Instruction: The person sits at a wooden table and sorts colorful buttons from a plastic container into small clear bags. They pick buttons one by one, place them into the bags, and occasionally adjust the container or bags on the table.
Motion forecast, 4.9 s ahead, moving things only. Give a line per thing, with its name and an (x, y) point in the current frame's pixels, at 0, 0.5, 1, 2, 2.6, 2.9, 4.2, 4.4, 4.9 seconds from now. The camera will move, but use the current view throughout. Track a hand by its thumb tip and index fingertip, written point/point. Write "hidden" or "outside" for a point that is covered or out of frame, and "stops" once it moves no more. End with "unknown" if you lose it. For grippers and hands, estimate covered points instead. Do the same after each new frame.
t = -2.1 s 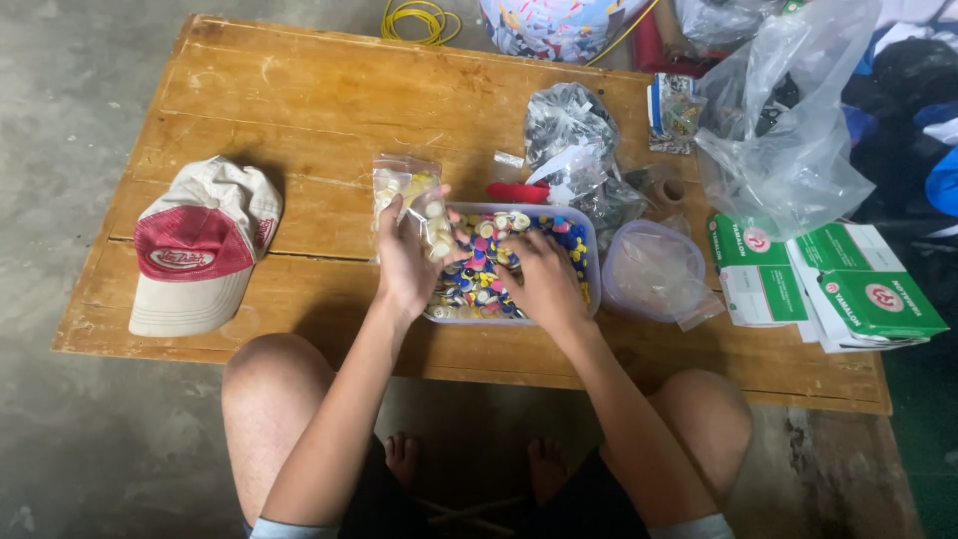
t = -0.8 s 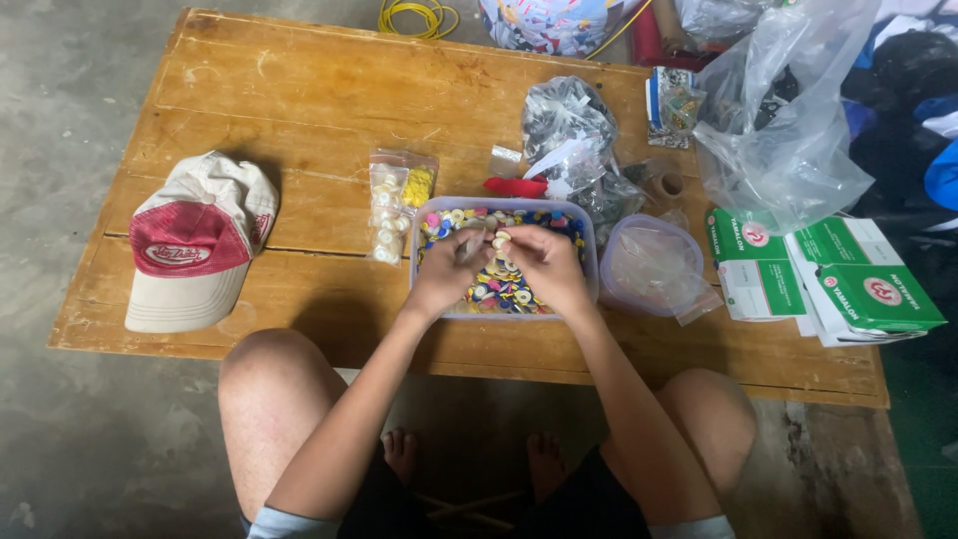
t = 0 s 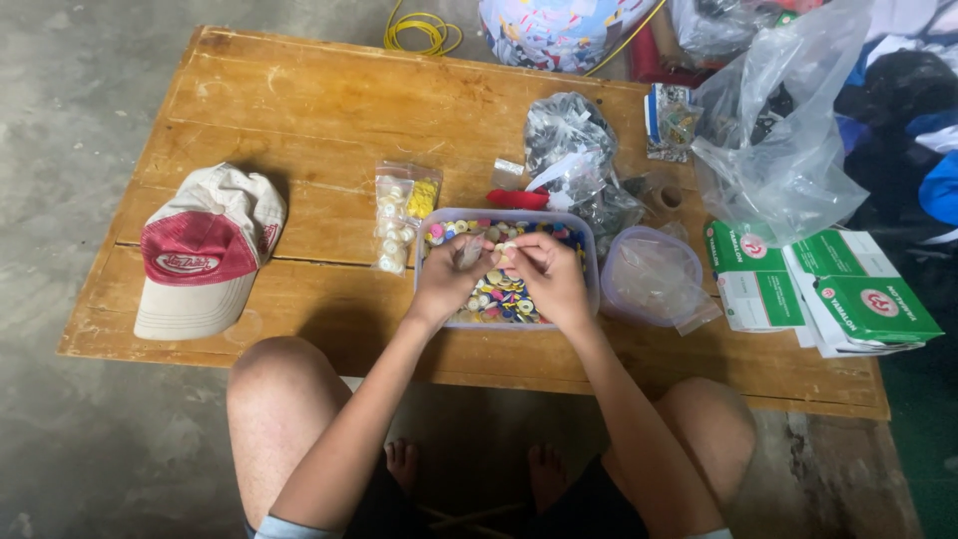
small clear bag of cream buttons: (469, 253) (464, 250) (450, 249) (459, 252) (453, 254) (468, 260) (491, 265) (501, 252) (495, 250)
cream button: hidden hidden (497, 279) (495, 249) (504, 252) (521, 235) hidden hidden hidden
left hand: (499, 256)/(496, 244) (502, 256)/(500, 233) (484, 260)/(467, 260) (500, 254)/(488, 248) (503, 247)/(493, 253) (512, 263)/(501, 262) (505, 296)/(509, 249) (514, 282)/(513, 259) (513, 272)/(510, 256)
right hand: (509, 252)/(508, 241) (510, 243)/(511, 232) (507, 282)/(490, 271) (500, 267)/(493, 243) (501, 261)/(502, 238) (521, 243)/(527, 220) (508, 266)/(504, 261) (524, 253)/(515, 242) (515, 258)/(512, 247)

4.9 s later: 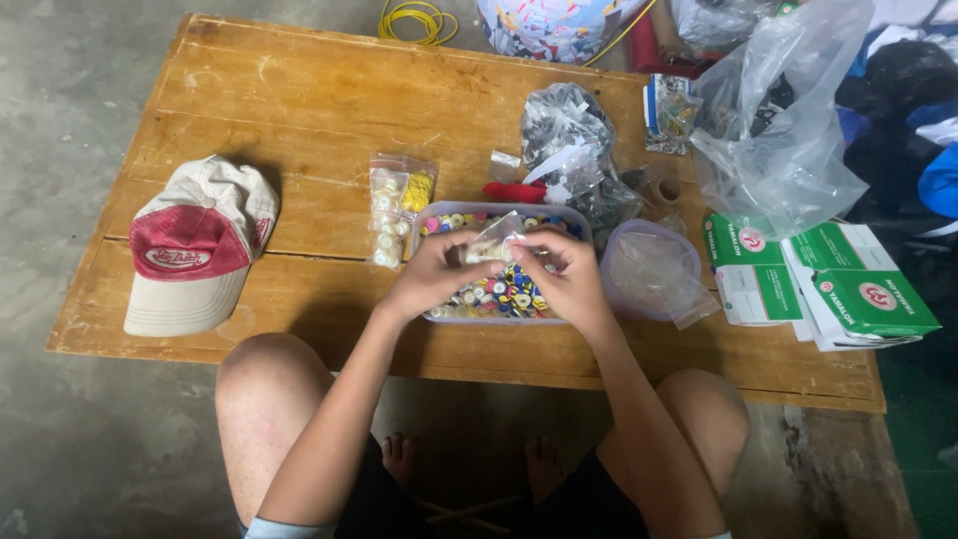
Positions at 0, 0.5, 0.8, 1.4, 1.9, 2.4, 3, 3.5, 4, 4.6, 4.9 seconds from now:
small clear bag of cream buttons: (493, 244) (442, 223) (445, 240) (466, 273) (471, 257) (476, 255) (456, 266) (435, 251) stops
left hand: (510, 266)/(508, 250) (460, 229)/(451, 207) (477, 266)/(466, 253) (463, 289)/(449, 269) (499, 269)/(492, 259) (492, 266)/(490, 249) (477, 257)/(490, 253) (436, 232)/(453, 241) (409, 208)/(453, 229) (410, 211)/(449, 211) (416, 210)/(448, 215)
right hand: (513, 253)/(509, 241) (473, 290)/(461, 292) (482, 283)/(484, 273) (532, 276)/(541, 269) (500, 272)/(504, 268) (504, 274)/(496, 266) (485, 323)/(474, 304) (490, 297)/(485, 289) (505, 267)/(507, 255) (452, 316)/(438, 308) (434, 326)/(433, 319)

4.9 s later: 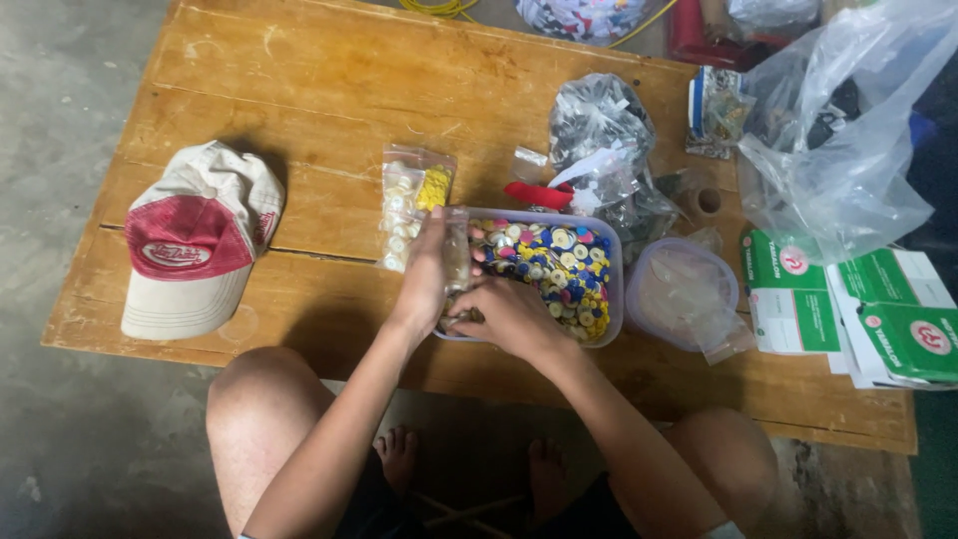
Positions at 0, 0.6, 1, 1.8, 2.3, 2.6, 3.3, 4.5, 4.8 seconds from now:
small clear bag of cream buttons: (455, 252) (452, 238) (448, 231) (469, 242) (458, 241) (460, 246) (472, 243) (493, 274) (493, 283)
left hand: (435, 210)/(470, 214) (477, 233)/(471, 223) (463, 224)/(468, 214) (492, 251)/(504, 223) (487, 242)/(483, 230) (498, 240)/(488, 222) (504, 237)/(492, 218) (519, 256)/(524, 280) (504, 239)/(526, 266)
right hand: (449, 334)/(448, 325) (480, 292)/(477, 283) (449, 320)/(451, 316) (513, 258)/(517, 245) (511, 257)/(503, 252) (514, 260)/(515, 248) (516, 252)/(520, 238) (516, 257)/(508, 274) (513, 256)/(509, 258)

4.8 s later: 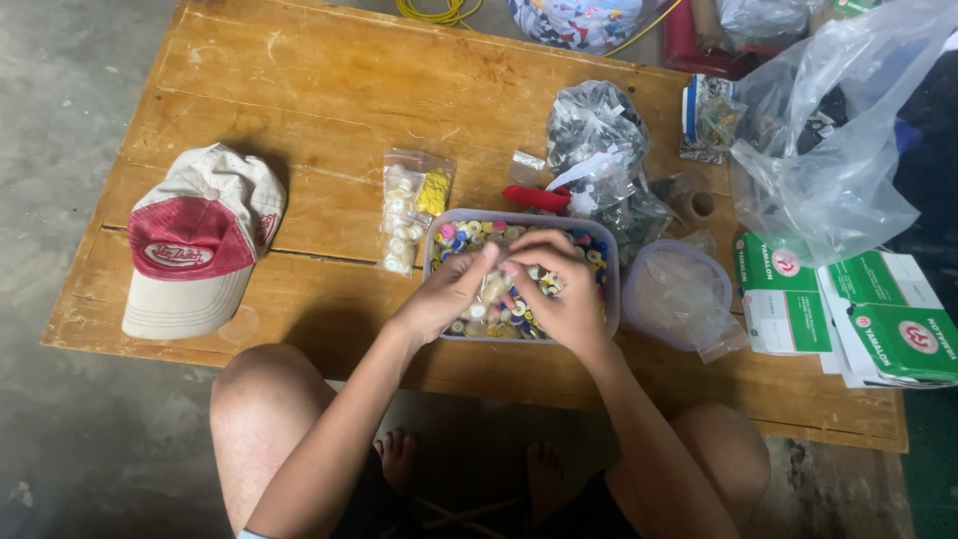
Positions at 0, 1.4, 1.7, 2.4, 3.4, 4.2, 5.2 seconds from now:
small clear bag of cream buttons: (488, 289) (461, 232) (469, 245) (484, 263) (492, 288) (511, 266) (516, 242)
left hand: (499, 245)/(521, 272) (487, 236)/(488, 233) (496, 246)/(485, 258) (513, 283)/(498, 266) (495, 249)/(498, 298) (509, 247)/(520, 245) (517, 261)/(509, 225)
right hand: (508, 262)/(503, 264) (515, 289)/(512, 265) (515, 281)/(512, 266) (503, 278)/(508, 270) (506, 262)/(494, 274) (529, 254)/(537, 248) (543, 240)/(542, 234)

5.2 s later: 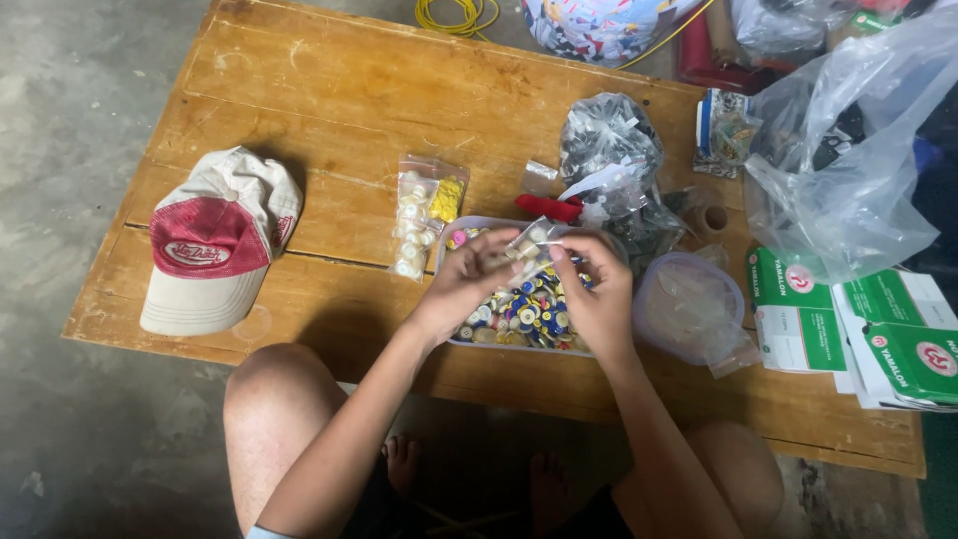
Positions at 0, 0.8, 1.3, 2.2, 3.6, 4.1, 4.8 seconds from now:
small clear bag of cream buttons: (528, 250) (472, 243) (497, 270) (478, 249) (480, 264) (486, 272) (491, 268)
cream button: hidden hidden hidden hidden hidden (528, 301) (526, 280)
left hand: (530, 269)/(522, 233) (500, 253)/(501, 243) (505, 285)/(511, 258) (498, 260)/(511, 259) (500, 271)/(501, 259) (506, 286)/(505, 281) (512, 267)/(514, 258)
right hand: (556, 249)/(554, 243) (554, 282)/(575, 259) (523, 287)/(536, 273) (542, 273)/(533, 254) (503, 327)/(491, 320) (510, 311)/(508, 304) (542, 285)/(523, 270)

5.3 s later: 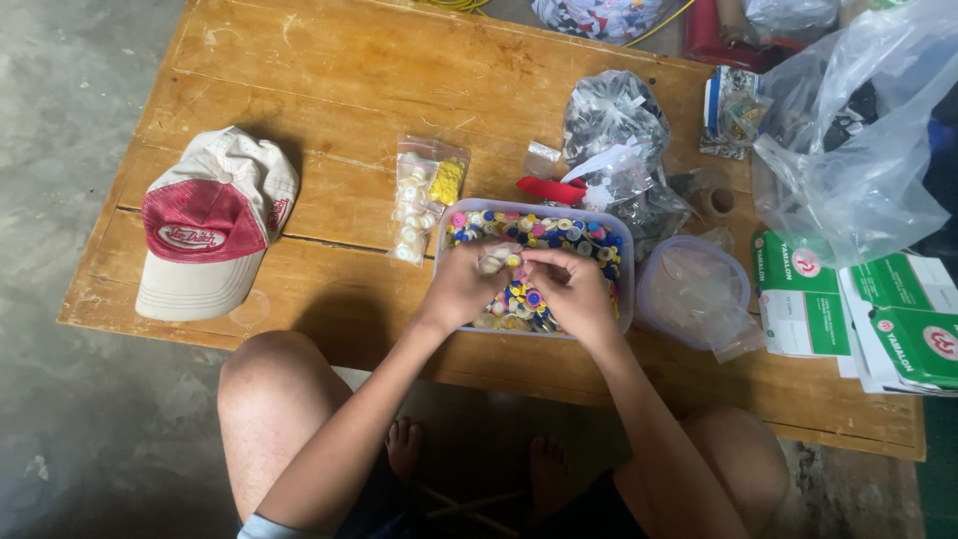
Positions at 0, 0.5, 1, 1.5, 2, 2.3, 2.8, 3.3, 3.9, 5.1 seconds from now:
small clear bag of cream buttons: (493, 260) (493, 258) (488, 253) (487, 256) (490, 253) (494, 254) (505, 257) (511, 272) (518, 270) (514, 252)
cream button: (513, 260) (517, 256) (530, 254) (522, 253) (528, 252) (529, 245) (543, 232) (522, 259) hidden hidden
left hand: (522, 266)/(526, 249) (521, 257)/(526, 249) (519, 257)/(527, 234) (530, 265)/(534, 244) (517, 248)/(525, 235) (525, 253)/(532, 243) (502, 225)/(531, 246) (517, 240)/(538, 273) (524, 246)/(529, 264) (539, 263)/(536, 253)
right hand: (530, 269)/(521, 251) (529, 269)/(519, 250) (545, 260)/(531, 245) (528, 259)/(529, 241) (534, 261)/(526, 236) (527, 258)/(532, 238) (541, 240)/(546, 223) (530, 255)/(523, 241) (529, 256)/(525, 252) (533, 246)/(527, 230)

